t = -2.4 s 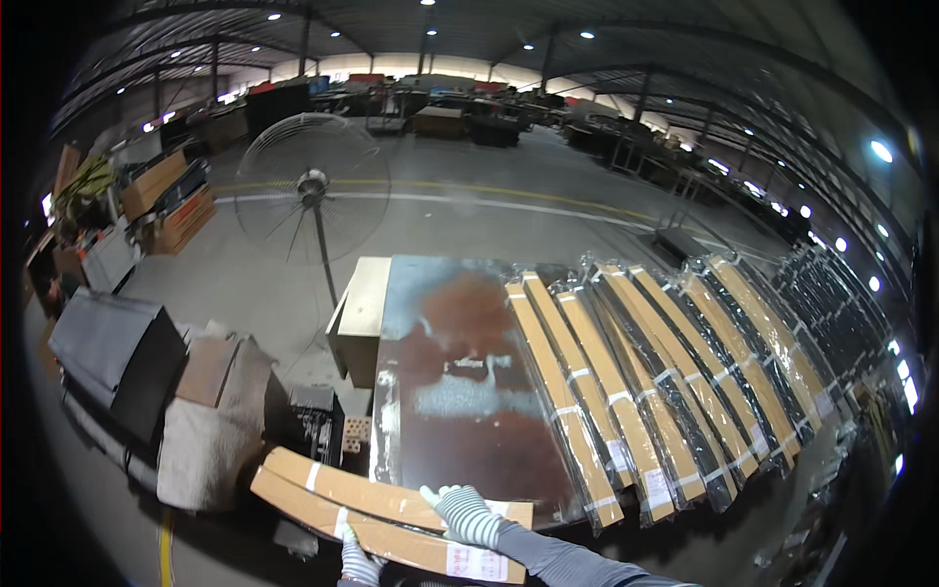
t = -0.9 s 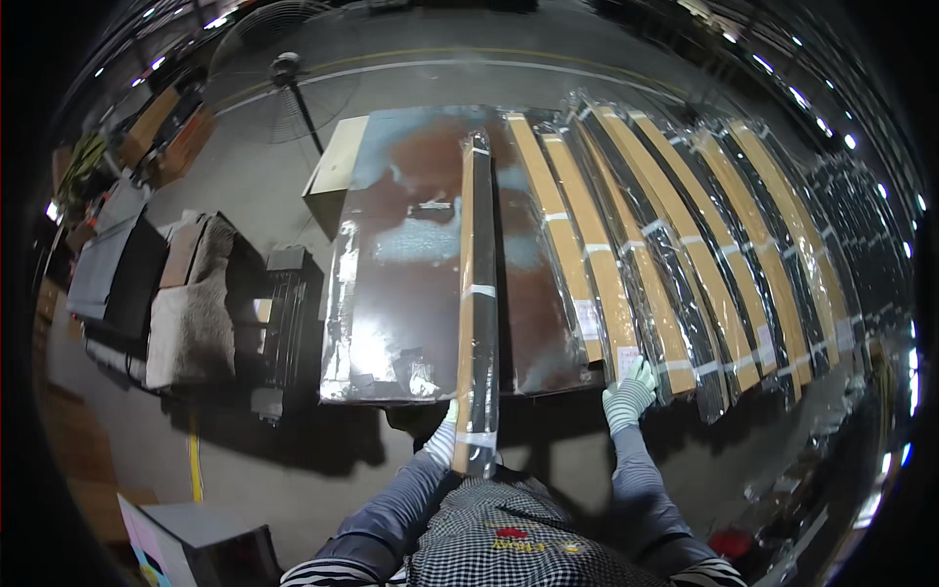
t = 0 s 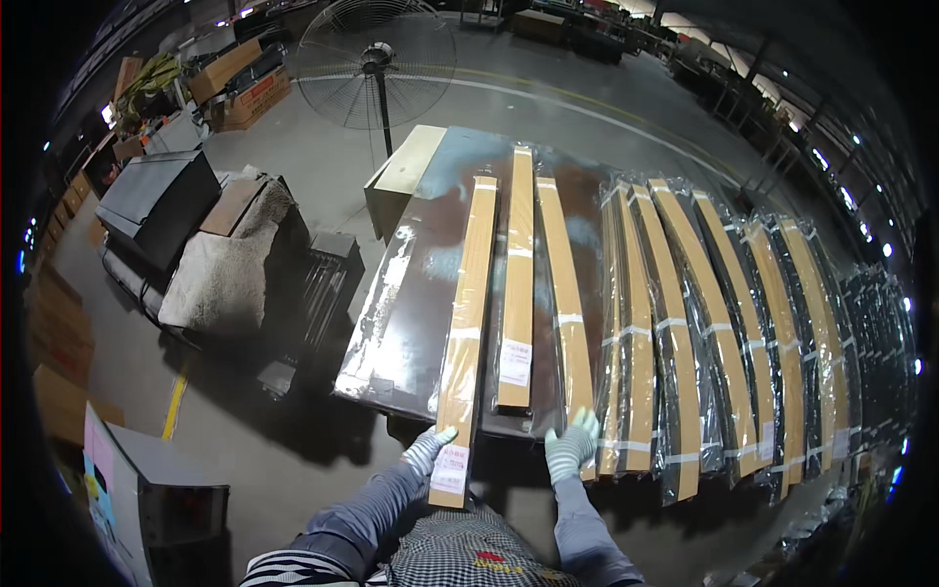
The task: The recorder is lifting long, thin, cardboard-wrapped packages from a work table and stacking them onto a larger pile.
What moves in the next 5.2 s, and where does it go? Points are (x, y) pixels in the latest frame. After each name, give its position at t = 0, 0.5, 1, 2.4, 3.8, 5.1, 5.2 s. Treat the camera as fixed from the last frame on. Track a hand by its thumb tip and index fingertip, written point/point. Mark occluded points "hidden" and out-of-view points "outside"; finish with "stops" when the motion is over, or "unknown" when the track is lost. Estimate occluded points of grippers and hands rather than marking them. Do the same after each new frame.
long wrapped cardboard package: (465, 335) (461, 344) (394, 409) (322, 327) hidden hidden hidden
long wrapped cardboard package: (519, 267) (502, 292) (410, 377) (337, 298) hidden hidden hidden
long wrapped cardboard package: (571, 320) (577, 326) (577, 326) (577, 326) (538, 361) (336, 326) (336, 325)
long wrapped cardboard package: hidden hidden hidden (644, 339) (568, 371) (357, 302) (360, 301)
left hand: (455, 433)/(462, 431) (470, 445)/(474, 447) (458, 460)/(459, 452) (507, 450)/(509, 458) (523, 482)/(525, 472) (337, 352)/(349, 351) (342, 354)/(354, 353)
right hand: (546, 432)/(581, 407) (506, 444)/(540, 409) (521, 491)/(530, 448) (599, 455)/(644, 442) (544, 487)/(585, 453) (405, 348)/(401, 320) (417, 353)/(415, 325)

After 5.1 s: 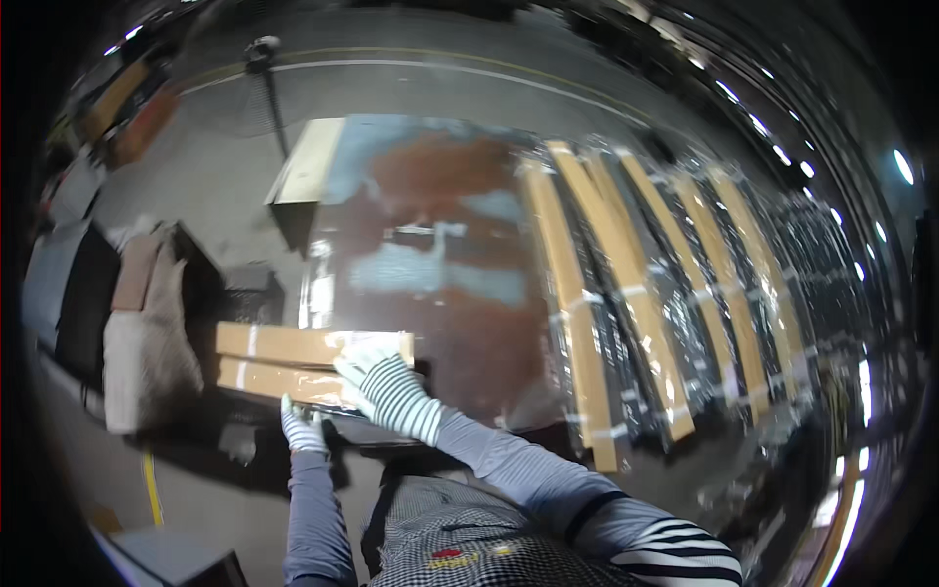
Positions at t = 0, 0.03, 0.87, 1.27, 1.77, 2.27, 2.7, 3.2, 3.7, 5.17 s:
long wrapped cardboard package: (293, 384) (291, 382) (277, 409) (277, 409) hidden hidden hidden hidden hidden hidden
long wrapped cardboard package: (305, 346) (308, 345) (270, 362) (270, 362) hidden hidden hidden hidden hidden hidden
long wrapped cardboard package: hidden hidden (525, 321) (521, 322) (459, 341) (423, 392) (337, 429) (285, 377) (292, 360) hidden
long wrapped cardboard package: hidden hidden (636, 302) (548, 313) (515, 339) (455, 375) (354, 390) (278, 361) (294, 321) hidden
left hand: (294, 393)/(305, 386) (300, 393)/(311, 386) (502, 446)/(490, 439) (485, 444)/(519, 444) (492, 449)/(493, 444) (477, 451)/(468, 443) (383, 441)/(389, 435) (323, 386)/(324, 402) (324, 393)/(333, 393) (509, 445)/(507, 441)
right hand: (370, 384)/(357, 355) (384, 386)/(374, 357) (621, 432)/(653, 410) (573, 436)/(563, 432) (511, 458)/(551, 424) (526, 486)/(540, 436) (479, 449)/(457, 395) (390, 407)/(370, 363) (348, 382)/(345, 353) (539, 446)/(570, 421)

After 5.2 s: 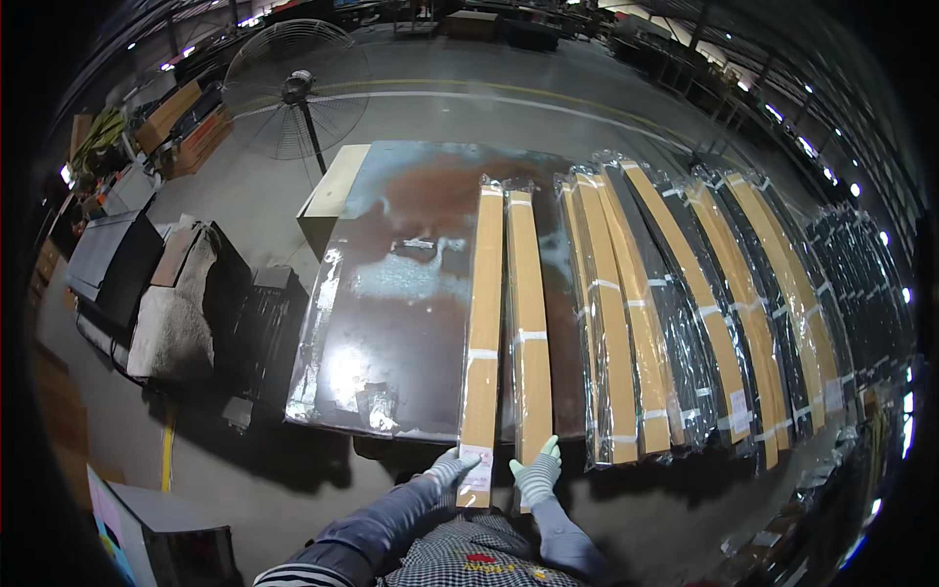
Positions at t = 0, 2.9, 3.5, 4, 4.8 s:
long wrapped cardboard package: hidden (481, 347) (360, 392) (264, 396) (256, 339)
long wrapped cardboard package: hidden (542, 351) (400, 378) (288, 366) (271, 306)
left hand: (479, 455)/(482, 452) (491, 459)/(487, 451) (445, 454)/(441, 443) (313, 408)/(309, 405) (317, 407)/(318, 401)
right hand: (518, 462)/(555, 440) (536, 467)/(573, 447) (497, 485)/(503, 434) (383, 429)/(372, 375) (404, 357)/(408, 335)

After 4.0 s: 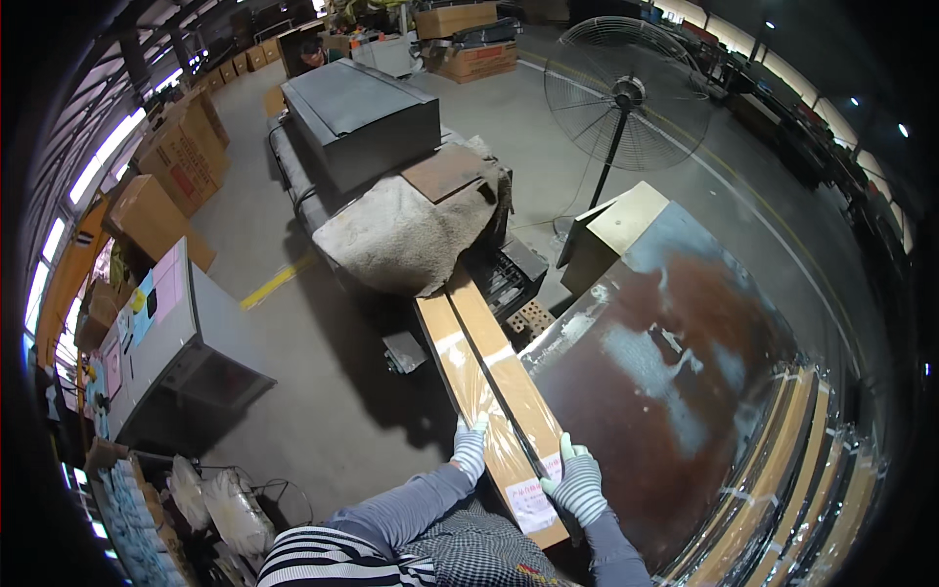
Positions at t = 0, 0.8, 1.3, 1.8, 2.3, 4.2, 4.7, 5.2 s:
long wrapped cardboard package: (477, 404) (515, 352) (515, 352) hidden hidden hidden hidden hidden
long wrapped cardboard package: (516, 389) (560, 341) (560, 341) hidden hidden hidden hidden hidden
long wrapped cardboard package: (756, 502) (756, 502) (735, 500) (693, 487) (630, 447) (706, 508) (706, 508) hidden
long wrapped cardboard package: hidden hidden hidden (751, 505) (670, 469) (743, 507) (743, 507) hidden
long wrapped cardboard package: hidden hidden hidden (731, 500) (731, 500) (720, 497) (658, 484) (647, 466)
long wrapped cardboard package: hidden hidden hidden hidden hidden (736, 527) (729, 506) (663, 486)
left hand: (488, 417)/(479, 406) (470, 396)/(474, 391) (620, 543)/(615, 542) (589, 543)/(590, 538) (559, 521)/(556, 513) (574, 509)/(571, 512) (573, 549)/(575, 544) (573, 540)/(570, 535)
right hand: (543, 485)/(570, 436) (618, 451)/(636, 438) outside (641, 562)/(660, 557) (570, 532)/(619, 525) (600, 576)/(628, 575) (617, 580)/(632, 578) (572, 567)/(614, 568)

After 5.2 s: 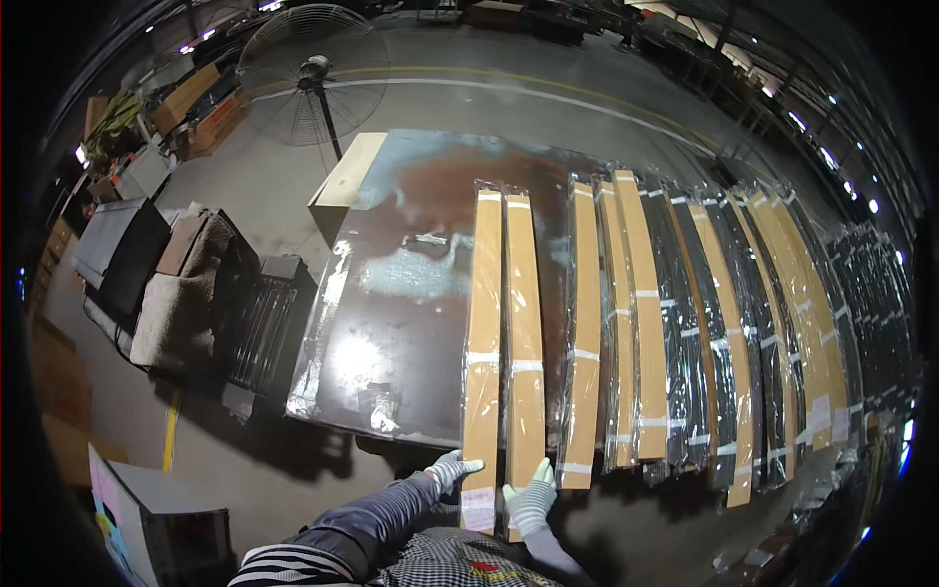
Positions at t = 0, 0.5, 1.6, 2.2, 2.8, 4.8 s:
long wrapped cardboard package: (483, 357) (408, 384) (279, 359) (270, 339) hidden hidden
long wrapped cardboard package: (525, 362) (444, 364) (296, 322) (288, 308) (288, 308) hidden
long wrapped cardboard package: (584, 338) (584, 338) hidden (586, 340) (512, 364) (280, 346)
long wrapped cardboard package: (647, 308) (647, 308) (647, 308) (647, 308) (624, 312) (298, 312)
left hand: (482, 463)/(481, 461) (461, 455)/(465, 450) (280, 378)/(281, 373) (436, 442)/(445, 445) (497, 468)/(507, 464) (282, 376)/(298, 372)
right hand: (510, 486)/(552, 463) (500, 490)/(522, 439) (291, 330)/(292, 326) (539, 469)/(574, 452) (596, 443)/(623, 421) (330, 348)/(323, 321)

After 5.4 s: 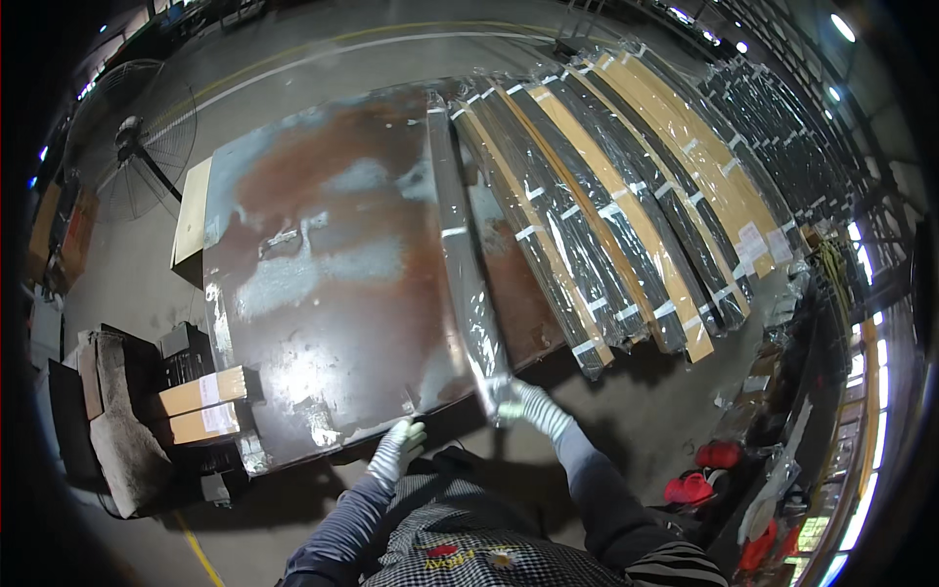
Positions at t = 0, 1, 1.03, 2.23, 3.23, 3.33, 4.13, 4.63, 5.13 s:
long wrapped cardboard package: (462, 264) (413, 325) (412, 328) (207, 469) (198, 427) (198, 427) hidden hidden hidden
long wrapped cardboard package: (534, 239) (455, 307) (451, 310) (206, 425) (191, 396) (191, 396) hidden hidden hidden
long wrapped cardboard package: hidden (511, 231) (511, 231) hidden (535, 238) (498, 246) hidden hidden hidden
left hand: (404, 423)/(415, 421) (475, 425)/(470, 414) (476, 429)/(472, 419) (259, 429)/(269, 435) (403, 413)/(414, 411) (425, 406)/(435, 404) unknown
right hand: (499, 404)/(499, 394) (489, 420)/(521, 375) (488, 421)/(519, 374) (297, 425)/(270, 383) (560, 356)/(581, 345) (537, 374)/(557, 358) (506, 381)/(502, 357) (414, 449)/(413, 429) (426, 413)/(418, 393)

